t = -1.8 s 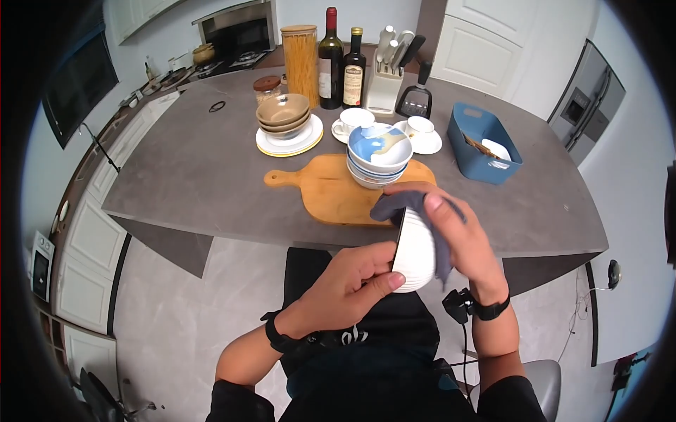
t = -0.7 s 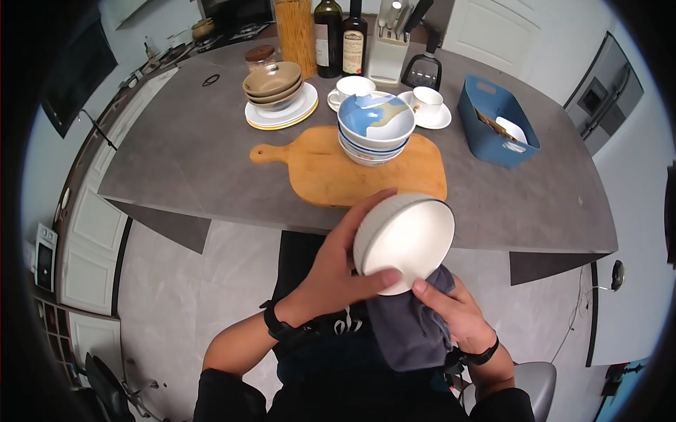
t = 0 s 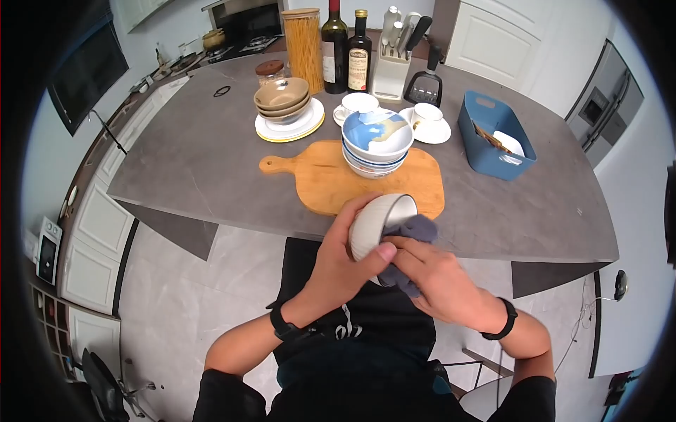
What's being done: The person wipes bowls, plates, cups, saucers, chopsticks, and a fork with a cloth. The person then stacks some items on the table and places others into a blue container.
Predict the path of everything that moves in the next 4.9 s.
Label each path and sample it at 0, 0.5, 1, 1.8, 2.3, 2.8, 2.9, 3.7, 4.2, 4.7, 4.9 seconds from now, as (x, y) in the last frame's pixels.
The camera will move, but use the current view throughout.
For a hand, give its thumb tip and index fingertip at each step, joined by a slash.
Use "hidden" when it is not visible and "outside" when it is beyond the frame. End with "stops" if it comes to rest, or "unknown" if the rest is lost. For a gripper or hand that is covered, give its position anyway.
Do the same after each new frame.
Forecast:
gray-purple cloth: (410, 241) (455, 237) (455, 218) (465, 215) (474, 208) (431, 167) stops
white ribbed bowl with dark rim: (380, 232) (389, 244) (396, 197) (377, 124) stops
bunch of wooden chopsticks: (490, 139) (490, 139) (490, 139) (490, 139) (490, 139) (490, 139) (490, 139) (493, 133) (452, 137) (430, 179) (427, 180)
metal fork: hidden hidden hidden hidden hidden hidden hidden (478, 110) (475, 117) (463, 179) (460, 193)
left hand: (392, 242)/(382, 200) (405, 257)/(395, 206) (379, 185)/(371, 154) (348, 112)/(361, 111) (305, 144)/(313, 142) (314, 155)/(322, 149) (319, 156)/(325, 150) (319, 165)/(324, 150) (405, 172)/(417, 174) (416, 221)/(427, 241) (413, 222)/(420, 239)
right hand: (405, 281)/(386, 253) (464, 247)/(468, 217) (452, 216)/(458, 186) (472, 208)/(465, 200) (485, 198)/(474, 188) (473, 112)/(475, 118) (487, 90)/(490, 94) (473, 121)/(475, 126) (468, 110)/(455, 109) (442, 180)/(431, 160) (445, 191)/(433, 168)

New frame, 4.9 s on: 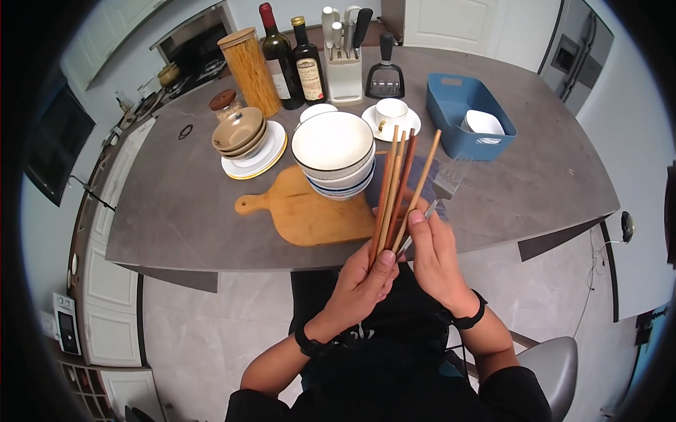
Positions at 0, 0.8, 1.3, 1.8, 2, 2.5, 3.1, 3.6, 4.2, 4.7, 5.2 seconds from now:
gray-purple cloth: (416, 181) (416, 181) (416, 181) (416, 181) (416, 181) (475, 202) (425, 260) (423, 252) (399, 257) (414, 224) (406, 185)
bunch of wooden chopsticks: (395, 203) (411, 234) (400, 218) (433, 258) (435, 258) (412, 234) (442, 236) (439, 232) (462, 295) (453, 307) (439, 254)
metal fork: (434, 206) (461, 170) (419, 205) (387, 229) (380, 242) (341, 247) (370, 240) (366, 239) (395, 266) (407, 268) (374, 243)
left hand: (389, 248)/(401, 259) (401, 263)/(408, 285) (406, 259)/(403, 247) (424, 297)/(414, 303) (405, 296)/(412, 311) (400, 276)/(415, 280) (414, 287)/(425, 267) (414, 286)/(416, 277) (431, 324)/(427, 331) (425, 330)/(418, 334) (407, 293)/(416, 313)
right hand: (416, 211)/(402, 183) (455, 174)/(423, 156) (413, 207)/(383, 199) (429, 202)/(399, 226) (430, 151)/(438, 150) (479, 200)/(475, 181) (421, 255)/(416, 243) (421, 246)/(414, 231) (405, 263)/(384, 260) (410, 213)/(395, 217) (428, 182)/(430, 162)

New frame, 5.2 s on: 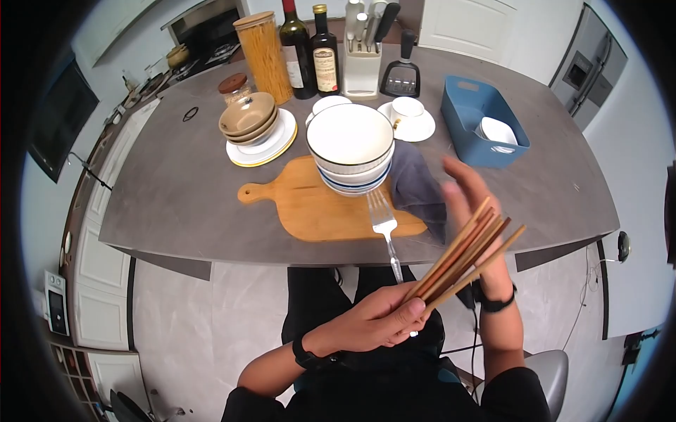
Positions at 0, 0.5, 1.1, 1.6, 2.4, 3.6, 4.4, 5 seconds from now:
white ribbed bowl with dark rim: (351, 138) (351, 138) (351, 138) (351, 138) (351, 138) (479, 103) (467, 95) (467, 95)
blue and white patterned bowl: (354, 178) (354, 178) (354, 178) (354, 178) (354, 178) (354, 178) (354, 178) (346, 159)
bunch of wooden chopsticks: (456, 262) (415, 213) (501, 151) (491, 130) (472, 124) stops
metal fork: (390, 245) (480, 238) (507, 103) (467, 114) hidden hidden hidden hidden
left hand: (422, 299)/(427, 320) (421, 257)/(427, 255) (447, 286)/(443, 242) (294, 211)/(294, 198) (319, 183)/(298, 150) (351, 206)/(313, 163) (342, 202)/(309, 158) (347, 202)/(312, 160)
right hand: (447, 186)/(448, 166) (466, 238)/(431, 233) (487, 117)/(488, 127) (468, 125)/(472, 131) (416, 88)/(431, 78) (469, 117)/(489, 92) (458, 111)/(476, 124) (347, 187)/(335, 117)

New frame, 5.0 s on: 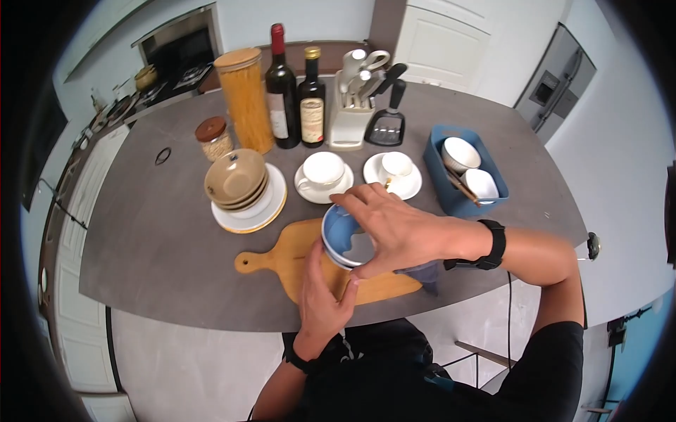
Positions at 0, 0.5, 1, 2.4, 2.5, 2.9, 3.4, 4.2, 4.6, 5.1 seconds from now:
blue and white patterned bowl: (350, 234) (460, 129) (458, 149) (464, 157) stops
white bowl with blue rim: (342, 263) (342, 263) (342, 263) (453, 128) (463, 134) (461, 148) (463, 148) stops
pale blue-white bowl: (353, 243) (353, 243) (353, 243) (353, 243) (353, 243) (353, 243) (353, 243) (363, 210) (463, 129) (463, 142)
right hand: (362, 272)/(343, 198) (452, 144)/(468, 117) (447, 160)/(464, 139) (445, 141)/(456, 109) (454, 142)/(466, 121) (452, 159)/(463, 143) (450, 155)/(465, 137) (378, 248)/(361, 176) (457, 142)/(470, 117) (457, 155)/(468, 133)

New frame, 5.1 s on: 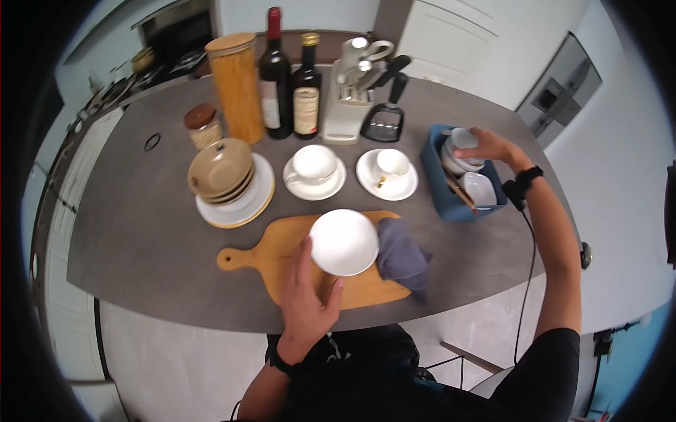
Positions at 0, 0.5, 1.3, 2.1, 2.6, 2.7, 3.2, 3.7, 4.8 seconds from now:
small round white bowl: (343, 243) (337, 247) (467, 126) (471, 140) stops
small white square dish: (478, 189) (478, 189) (478, 189) (478, 189) (469, 182) (468, 182) (469, 180) (472, 170) (323, 245)
stack of white square dishes: hidden hidden hidden hidden hidden hidden hidden (450, 180) (334, 279)
left hand: (338, 278)/(309, 239) (334, 278)/(305, 241) (479, 131)/(454, 124) (399, 161)/(398, 153) (296, 216)/(313, 212) (295, 217)/(313, 214) (294, 217)/(309, 213) (298, 222)/(309, 213) (305, 226)/(313, 211)
right hand: (456, 157)/(469, 135) (355, 275)/(332, 214) (463, 149)/(474, 114) (471, 196)/(490, 177) (464, 206)/(486, 171) (463, 208)/(485, 174) (464, 205)/(483, 176) (461, 206)/(473, 137) (457, 189)/(476, 174)

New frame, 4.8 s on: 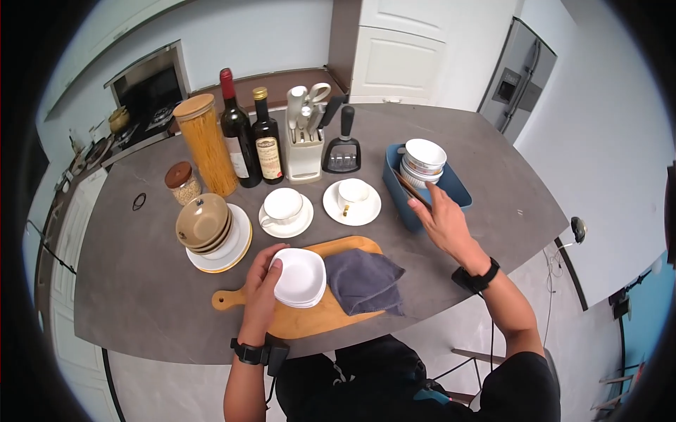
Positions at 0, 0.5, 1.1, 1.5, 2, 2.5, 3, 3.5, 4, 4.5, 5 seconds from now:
gray-purple cloth: (364, 282) (364, 282) (364, 282) (362, 295) (380, 264) (359, 250) (315, 267) (318, 247) (354, 317) (356, 325) (330, 285)
small white square dish: (298, 274) (297, 275) (295, 277) (306, 277) (281, 249) (326, 273) (331, 284) (337, 297) (338, 256) (332, 278) (321, 284)
stack of white square dishes: (299, 298) (299, 299) (298, 303) (292, 283) stops
left hand: (279, 260)/(285, 246) (278, 260)/(284, 246) (289, 267)/(274, 241) (319, 302)/(296, 242) (257, 246)/(272, 227) (300, 265)/(323, 255) (343, 314)/(335, 282) (348, 316)/(351, 300) (348, 288)/(336, 249) (339, 290)/(313, 246) (275, 265)/(320, 265)
right hand: (412, 202)/(431, 183) (394, 206)/(409, 188) (371, 283)/(372, 242) (383, 319)/(363, 288) (395, 270)/(381, 251) (376, 251)/(354, 233) (323, 298)/(306, 274) (340, 268)/(321, 245) (355, 267)/(325, 267) (333, 291)/(319, 291) (347, 305)/(331, 279)

